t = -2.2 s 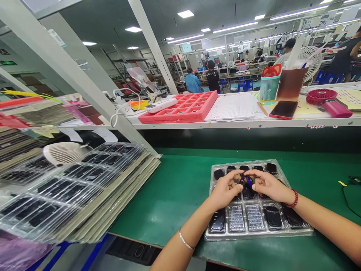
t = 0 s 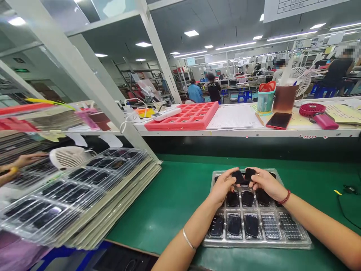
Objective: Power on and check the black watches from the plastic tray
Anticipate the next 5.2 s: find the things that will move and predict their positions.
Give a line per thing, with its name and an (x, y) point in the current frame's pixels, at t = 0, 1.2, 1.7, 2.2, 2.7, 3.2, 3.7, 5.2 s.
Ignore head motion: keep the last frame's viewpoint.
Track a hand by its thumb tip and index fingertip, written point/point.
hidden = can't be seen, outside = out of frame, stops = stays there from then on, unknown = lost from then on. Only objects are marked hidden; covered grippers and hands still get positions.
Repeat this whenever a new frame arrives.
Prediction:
black smartwatch body: (250, 175) (252, 179) (253, 181) stops
left hand: (238, 177)/(239, 169) (240, 184)/(241, 174) (242, 184)/(243, 176) stops
right hand: (250, 176)/(246, 170) (251, 182)/(246, 174) (250, 182)/(247, 179) (250, 183)/(247, 181) (249, 184)/(246, 182) (250, 187)/(245, 181) stops

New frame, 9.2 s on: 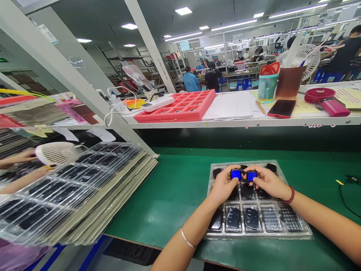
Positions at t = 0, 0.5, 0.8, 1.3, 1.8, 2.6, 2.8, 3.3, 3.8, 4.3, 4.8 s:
left hand: (239, 180)/(241, 168) (240, 179)/(241, 169) (241, 177)/(241, 171) (238, 172)/(241, 172) (239, 176)/(242, 167) (241, 181)/(242, 170) stops
right hand: (253, 181)/(244, 171) (253, 182)/(245, 173) (252, 180)/(245, 175) (251, 179)/(248, 178) (251, 181)/(249, 178) (253, 181)/(247, 173) (254, 181)/(246, 170) (253, 183)/(248, 175) (254, 185)/(246, 172) stops

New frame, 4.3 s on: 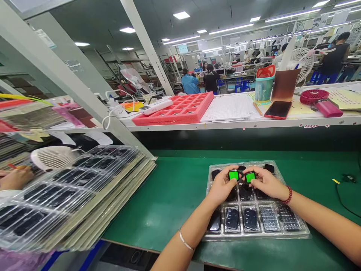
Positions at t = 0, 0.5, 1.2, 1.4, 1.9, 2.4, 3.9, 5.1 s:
black smartwatch body: (234, 175) (233, 177) (229, 165) (226, 166) (234, 173) (235, 176) (236, 178) (238, 179)
black smartwatch body: (250, 177) (249, 178) (251, 166) (254, 165) (251, 171) (252, 176) stops
left hand: (238, 181)/(239, 168) (237, 183)/(239, 169) (227, 166)/(233, 164) (220, 162)/(235, 167) (239, 183)/(237, 166) (239, 181)/(240, 169) (240, 182)/(243, 173) (241, 184)/(244, 173)
right hand: (251, 184)/(243, 174) (253, 186)/(241, 174) (254, 168)/(247, 166) (258, 161)/(247, 170) (251, 181)/(246, 166) (250, 184)/(245, 174) stops

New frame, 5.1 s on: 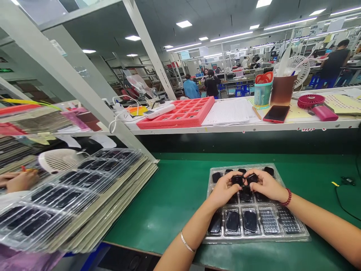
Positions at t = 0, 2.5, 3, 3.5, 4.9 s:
black smartwatch body: (237, 180) (238, 175) (214, 216) (227, 187) (237, 174)
black smartwatch body: (252, 179) (255, 176) (307, 207) hidden (250, 173)
left hand: (240, 185)/(243, 175) (240, 182)/(241, 171) (219, 223)/(228, 187) (226, 203)/(230, 176) (238, 176)/(238, 164)
right hand: (251, 185)/(245, 178) (255, 179)/(248, 170) (299, 210)/(268, 175) unknown

